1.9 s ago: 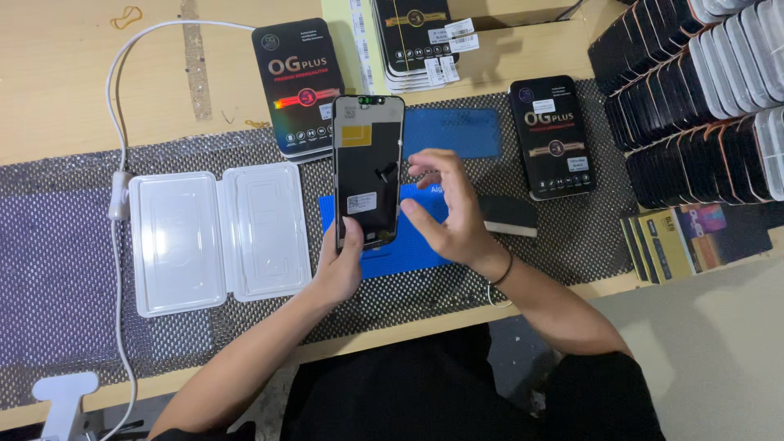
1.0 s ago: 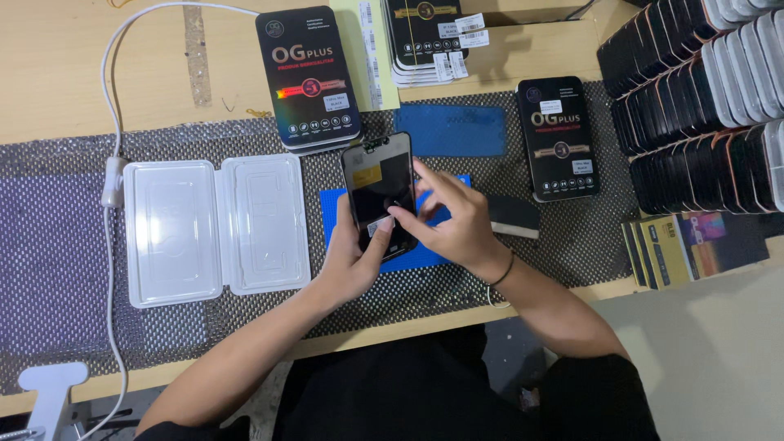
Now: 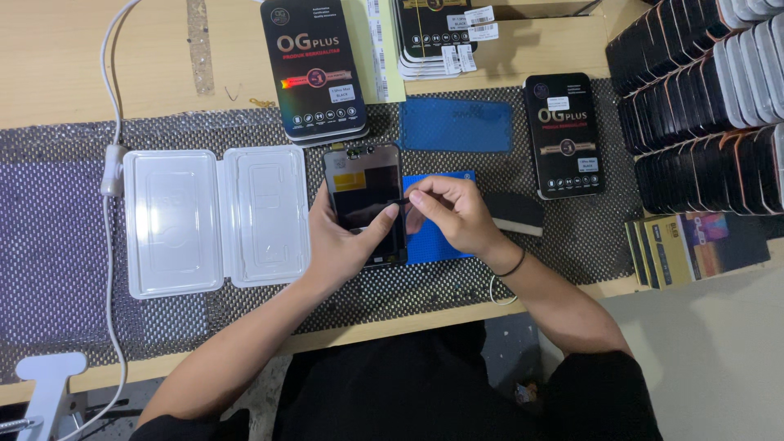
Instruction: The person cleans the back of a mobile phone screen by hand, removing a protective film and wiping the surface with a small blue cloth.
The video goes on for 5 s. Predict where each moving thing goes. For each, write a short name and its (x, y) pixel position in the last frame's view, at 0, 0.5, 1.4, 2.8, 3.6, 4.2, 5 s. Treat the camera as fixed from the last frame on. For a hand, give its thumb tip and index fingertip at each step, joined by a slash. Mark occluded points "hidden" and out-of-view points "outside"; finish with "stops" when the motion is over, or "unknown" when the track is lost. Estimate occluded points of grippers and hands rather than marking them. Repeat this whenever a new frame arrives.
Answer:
right hand: (413, 194)/(403, 202) (413, 194)/(404, 203) (421, 188)/(403, 199) (399, 206)/(398, 198) stops

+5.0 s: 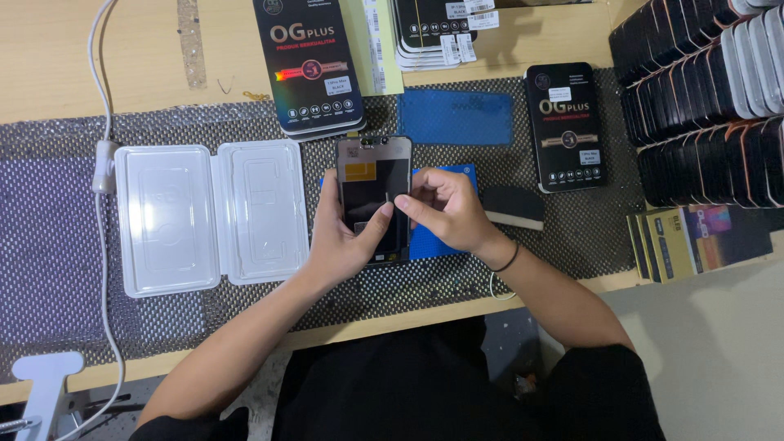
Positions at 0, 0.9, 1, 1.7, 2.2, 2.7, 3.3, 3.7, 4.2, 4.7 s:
clear protective film with yellow tab: (374, 205) (370, 211) (370, 211) (379, 211) (379, 211) (379, 214) (382, 213) (379, 216) (387, 212) (389, 205)
left hand: (387, 203)/(368, 175) (341, 185)/(353, 201) (339, 186)/(352, 200) (348, 191)/(354, 207) (348, 190)/(357, 207) (350, 193)/(351, 210) (355, 194)/(362, 208) (350, 195)/(356, 210) (356, 192)/(370, 208) (366, 190)/(374, 160)
right hand: (399, 200)/(399, 196) (394, 207)/(396, 203) (395, 208)/(396, 202) (383, 220)/(400, 143) (413, 193)/(408, 147) (414, 204)/(396, 170) (416, 202)/(396, 171) (412, 207)/(391, 175) (420, 198)/(398, 164) (423, 197)/(407, 167)

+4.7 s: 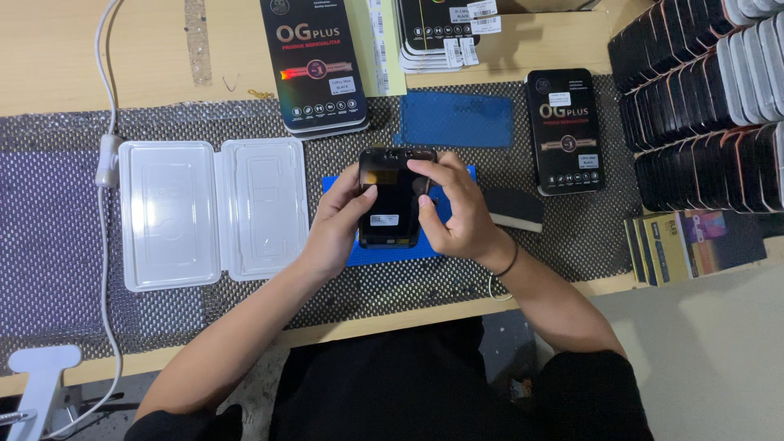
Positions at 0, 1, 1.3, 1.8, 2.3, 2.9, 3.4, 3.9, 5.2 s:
phone screen panel: (393, 198) (394, 204) (389, 206) (389, 209) (393, 211) (404, 210) (410, 200) (407, 196) (390, 183)
clear protective film with yellow tab: (393, 202) (394, 208) (389, 210) (389, 213) (393, 215) (404, 213) (410, 204) (409, 200) (400, 186)
left hand: (371, 187)/(379, 158) (366, 179)/(383, 166) (361, 182)/(377, 175) (363, 183)/(374, 187) (371, 190)/(382, 187) (399, 217)/(399, 167) (400, 219)/(379, 157) (398, 213)/(402, 174) (385, 198)/(383, 172)
right hand: (427, 196)/(411, 165) (423, 195)/(400, 168) (420, 201)/(398, 174) (415, 204)/(393, 176) (401, 199)/(381, 179) (412, 195)/(402, 185) (414, 184)/(417, 182) (412, 185)/(414, 184) (421, 180)/(428, 138)

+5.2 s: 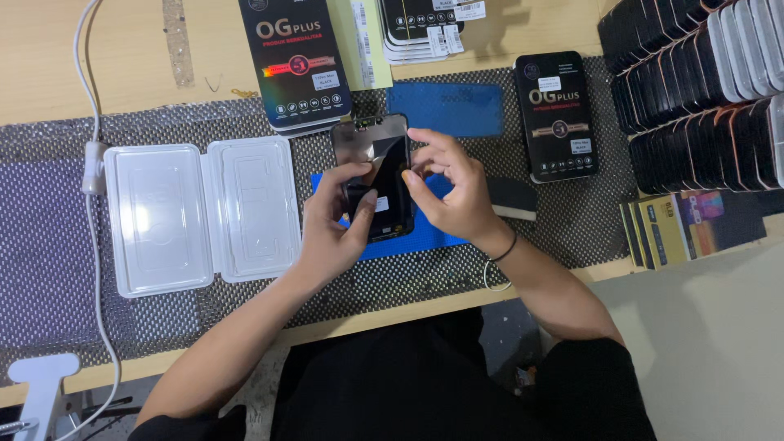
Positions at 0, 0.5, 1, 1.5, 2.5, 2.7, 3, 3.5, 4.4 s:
phone screen panel: (374, 179) (377, 181) (377, 183) (382, 180) (362, 155) (366, 155) (378, 162) (386, 169) (387, 171)
clear protective film with yellow tab: (385, 181) (389, 184) (383, 187) (383, 194) (373, 206) (375, 210) (394, 203) (398, 209) (404, 208)
white barcode sticker: (437, 40) (437, 40) (437, 40) (437, 40) (437, 40) (437, 40) (437, 40) (442, 38) (437, 138)
left hand: (370, 194)/(365, 167) (370, 195)/(371, 176) (370, 200)/(367, 173) (387, 209)/(359, 149) (370, 190)/(346, 158) (369, 191)/(356, 177) (380, 198)/(369, 182) (388, 200)/(381, 195) (386, 199)/(380, 186)
right hand: (406, 174)/(409, 130) (407, 173)/(401, 144) (404, 173)/(408, 174) (398, 178)/(401, 180) (396, 212)/(402, 213) (401, 219)/(408, 215) (436, 188)/(427, 174) (435, 63)/(441, 37) (413, 136)/(443, 148)

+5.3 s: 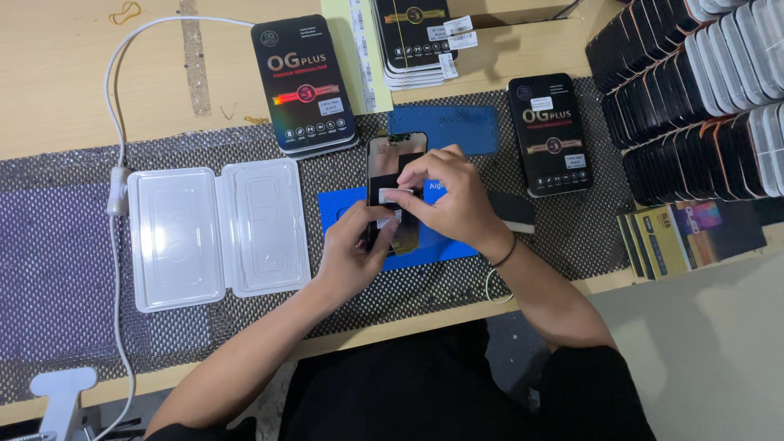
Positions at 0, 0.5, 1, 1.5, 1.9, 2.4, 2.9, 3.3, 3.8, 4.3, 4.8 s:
phone screen panel: (396, 194) (396, 194) (394, 192) (407, 201) (405, 198) (406, 199) (398, 194) (373, 180) (368, 176) (367, 177) (374, 181)
clear protective film with yellow tab: (401, 239) (404, 241) (406, 242) (415, 240) (416, 244) (413, 240) (405, 234) (382, 200) (379, 190) (369, 175) (374, 183)
white barcode sticker: (393, 196) (392, 193) (389, 194) (402, 205) (400, 202) (400, 200) (392, 193) (367, 180) stops
left hand: (393, 223)/(394, 218) (389, 225)/(393, 222) (393, 222)/(392, 218) (396, 230)/(402, 226) (395, 231)/(404, 228) (395, 228)/(403, 225) (392, 225)/(392, 212) (378, 209)/(362, 191) (373, 205)/(354, 189) (376, 205)/(329, 160) (381, 209)/(329, 154)
right hand: (386, 192)/(399, 183) (383, 191)/(400, 178) (397, 191)/(406, 140) (390, 217)/(397, 165) (390, 207)/(396, 163) (406, 202)/(405, 153) (406, 196)/(399, 148) (432, 174)/(414, 132) (400, 197)/(395, 168) (401, 190)/(404, 174) (407, 180)/(406, 143)

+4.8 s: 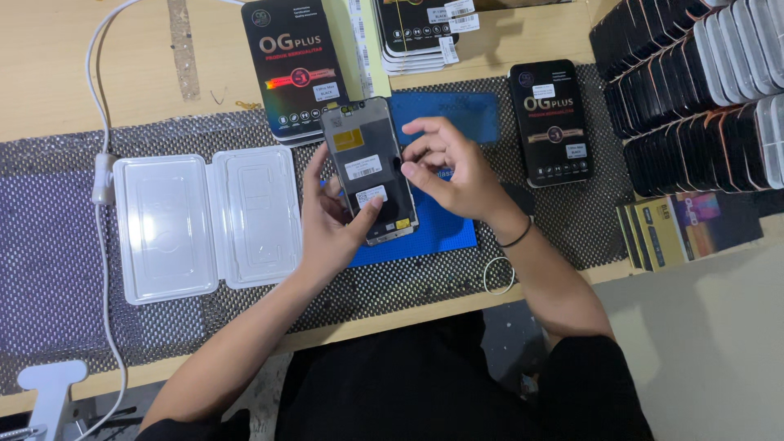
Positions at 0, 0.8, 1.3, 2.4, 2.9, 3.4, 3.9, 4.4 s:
phone screen panel: (371, 170) (409, 200) (410, 211) (403, 204) stops
clear protective film with yellow tab: (371, 173) (408, 202) (411, 213) (406, 204) stops
white barcode sticker: (363, 167) (404, 205) (405, 218) (395, 208) stops
black squeegee with white felt edge: (518, 200) (518, 200) (518, 200) (523, 198) (445, 189) (421, 185) (408, 184) (407, 181)
left hand: (379, 200)/(325, 142) (365, 195)/(356, 161) (393, 223)/(365, 181) (394, 237)/(381, 178) (394, 235)/(379, 180) stops
right hand: (406, 169)/(405, 131) (436, 173)/(413, 142) (475, 194)/(485, 177) (482, 195)/(483, 178) (427, 204)/(418, 174) (426, 192)/(417, 176) (420, 188)/(411, 179) (414, 188)/(410, 175)

